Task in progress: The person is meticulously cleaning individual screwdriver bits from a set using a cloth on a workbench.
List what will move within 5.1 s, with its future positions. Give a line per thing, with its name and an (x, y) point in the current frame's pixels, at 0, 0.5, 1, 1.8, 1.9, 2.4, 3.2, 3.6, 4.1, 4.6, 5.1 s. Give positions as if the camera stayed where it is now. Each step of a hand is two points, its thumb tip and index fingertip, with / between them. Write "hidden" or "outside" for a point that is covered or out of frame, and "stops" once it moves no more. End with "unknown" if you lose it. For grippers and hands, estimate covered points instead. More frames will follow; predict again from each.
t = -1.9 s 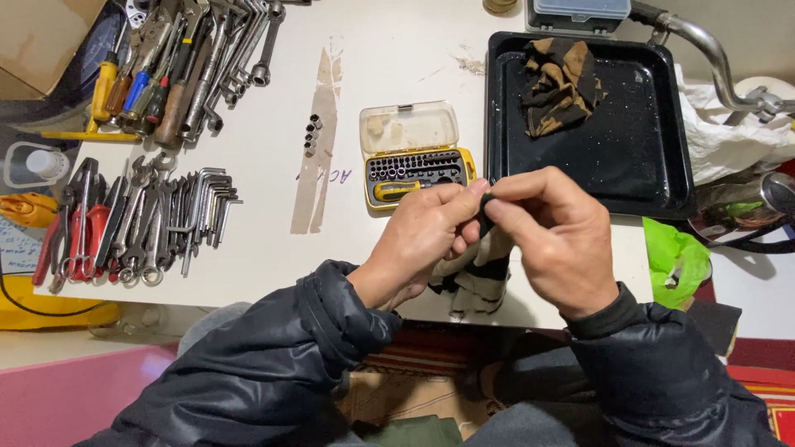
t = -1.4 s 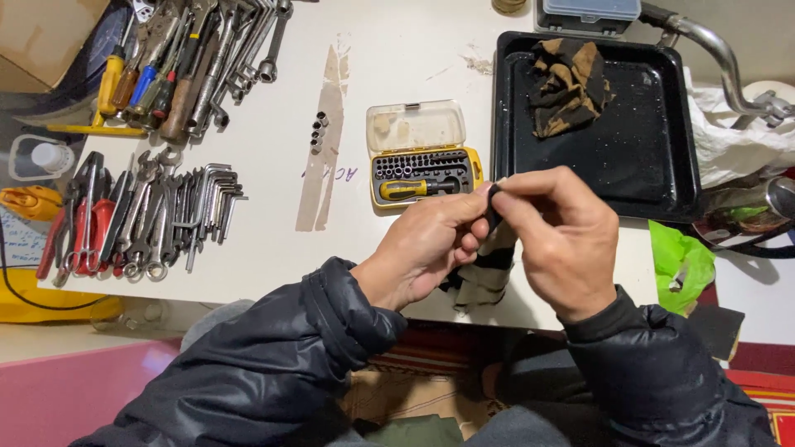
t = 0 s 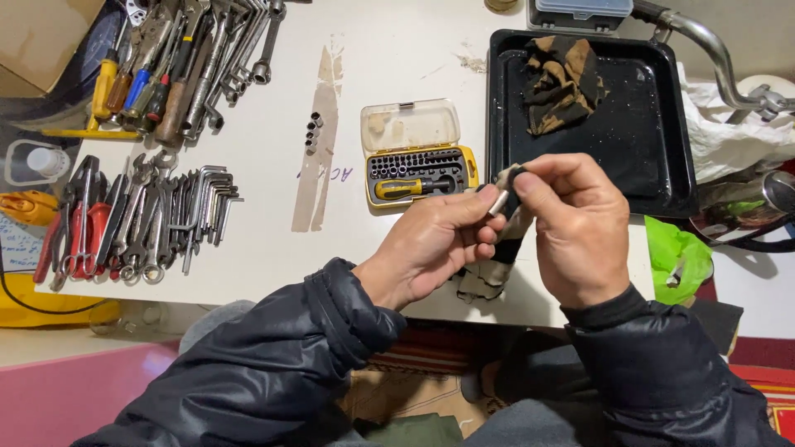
black and cream striped cloth: (494, 255) (501, 255) (495, 260) (508, 260) (497, 264) (499, 260) (509, 269) (503, 261) stops
left hand: (488, 187)/(500, 210) (497, 194)/(513, 212) (484, 193)/(505, 193) (492, 192)/(509, 205) (486, 192)/(507, 195) (489, 193)/(513, 197) (496, 198)/(510, 217) (493, 195)/(519, 192) (496, 202)/(519, 206) (489, 191)/(518, 187) (489, 194)/(509, 201)
right hand: (524, 186)/(531, 171) (536, 182)/(544, 159) (509, 208)/(509, 175) (533, 184)/(535, 169) (516, 203)/(515, 182) (511, 209)/(511, 193) (532, 188)/(540, 176) (525, 191)/(530, 178) (517, 200)/(521, 186) (544, 179)/(543, 167) (517, 192)/(519, 180)

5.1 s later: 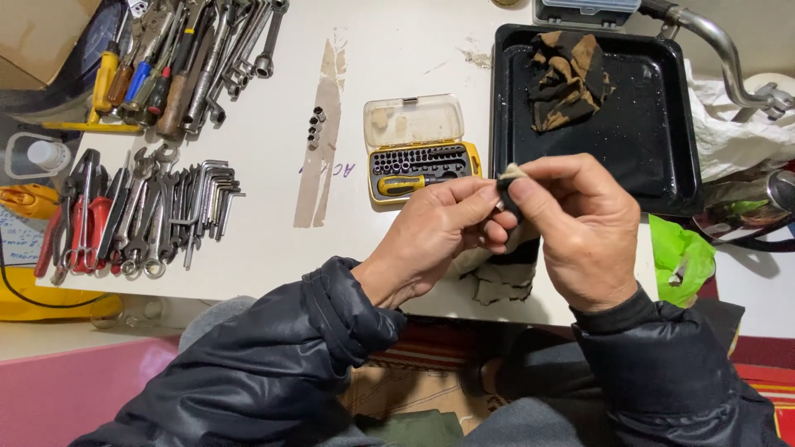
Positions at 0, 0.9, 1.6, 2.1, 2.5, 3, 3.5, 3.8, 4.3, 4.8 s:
small silver socket bit: (501, 204) hidden (415, 169) hidden hidden hidden hidden (319, 149) (315, 154) (315, 154)
left hand: (492, 191)/(513, 198) (503, 206)/(503, 205) (420, 178)/(431, 171) (332, 169)/(324, 173) (323, 160)/(314, 163) (324, 158)/(314, 159) (326, 155)/(317, 155) (332, 150)/(316, 150) (335, 148)/(305, 140) (397, 169)/(400, 167)
right hand: (520, 189)/(523, 177) (524, 197)/(515, 185) (542, 197)/(537, 183) (547, 199)/(541, 188) (559, 193)/(555, 182) (557, 195)/(552, 185) (556, 199)/(551, 188) (554, 202)/(549, 191) (557, 197)/(549, 189) (555, 193)/(548, 186)

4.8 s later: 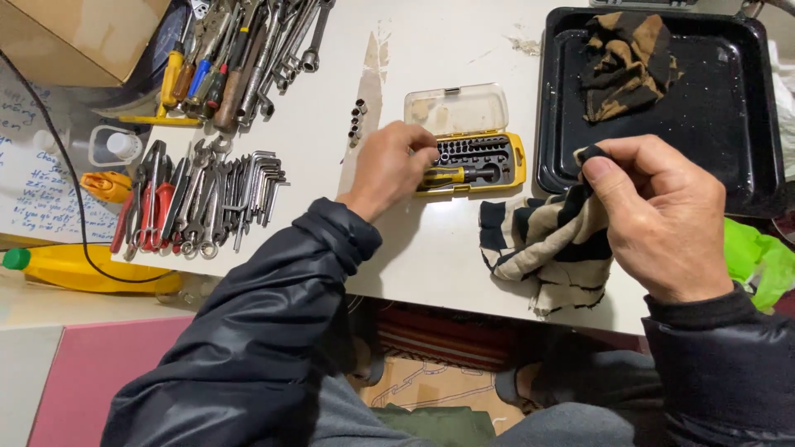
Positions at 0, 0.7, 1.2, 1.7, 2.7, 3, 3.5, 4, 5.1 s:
black and cream striped cloth: (549, 246) (547, 246) (548, 245) (549, 245) (542, 253) (522, 262) (545, 240) stops
left hand: (428, 153)/(432, 151) (426, 157)/(423, 156) (429, 156)/(426, 152) (432, 149)/(427, 150) (430, 161)/(428, 158) (447, 203)/(421, 152) (440, 212)/(417, 157) (439, 212)/(419, 162) (423, 198)/(421, 170)
right hand: (596, 168)/(588, 161) (585, 166)/(580, 157) (583, 168)/(579, 157) (584, 169)/(578, 159) (562, 180)/(559, 172) (507, 205)/(503, 193) (457, 170)/(462, 166) (447, 178)/(452, 171) (451, 181)/(456, 172)

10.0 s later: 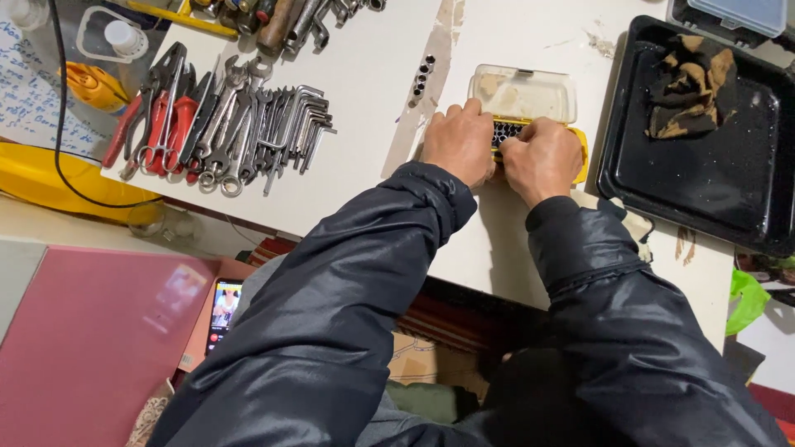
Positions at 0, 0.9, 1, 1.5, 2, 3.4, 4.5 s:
black and cream striped cloth: (626, 223) (626, 223) (626, 223) (626, 223) (626, 223) (576, 225) (563, 222)
small silver socket bit: hidden (543, 137) (545, 139) (562, 144) (571, 137) hidden hidden
left hand: (485, 164)/(481, 130) (497, 186)/(482, 136) (496, 185)/(481, 133) (560, 138)/(554, 144) (555, 143)/(561, 140) (591, 159)/(590, 168) (574, 175)/(575, 189)
right hand: (517, 149)/(520, 142) (546, 137)/(553, 132) (550, 151)/(553, 142) (578, 148)/(572, 149) (601, 137)/(596, 127) (617, 177)/(615, 154) (598, 197)/(605, 192)

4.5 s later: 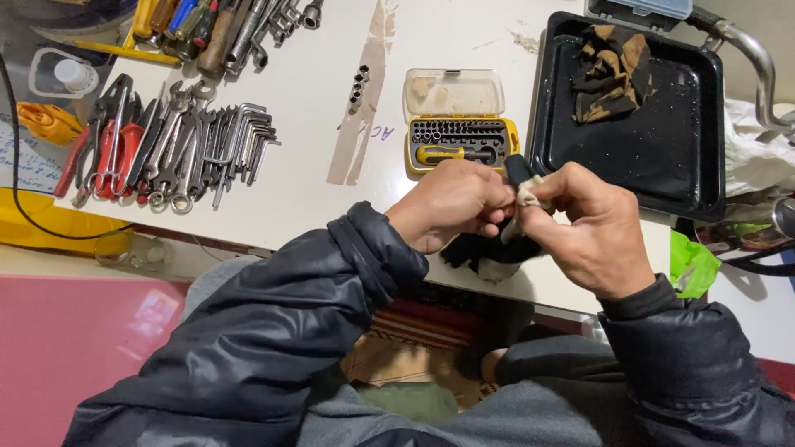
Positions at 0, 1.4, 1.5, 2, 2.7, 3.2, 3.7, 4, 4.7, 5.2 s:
black and cream striped cloth: (503, 238) (518, 240) (517, 234) (513, 237) (520, 243) (506, 249) (510, 244) (517, 239) (515, 247) (517, 247)
left hand: (507, 194)/(508, 207) (507, 171)/(520, 173) (510, 168)/(518, 175) (528, 180)/(530, 190) (524, 195)/(524, 206) (520, 187)/(511, 227) (522, 191)/(518, 191) (518, 186)/(518, 179) (513, 178)/(529, 177) (515, 171)/(518, 189)
right hand: (530, 213)/(535, 208) (570, 188)/(566, 166) (551, 191)/(545, 168) (541, 200)/(543, 182) (554, 205)/(560, 192) (538, 217)/(536, 204) (567, 184)/(562, 178) (564, 191)/(560, 183) (553, 189)/(542, 168) (555, 194)/(554, 178)

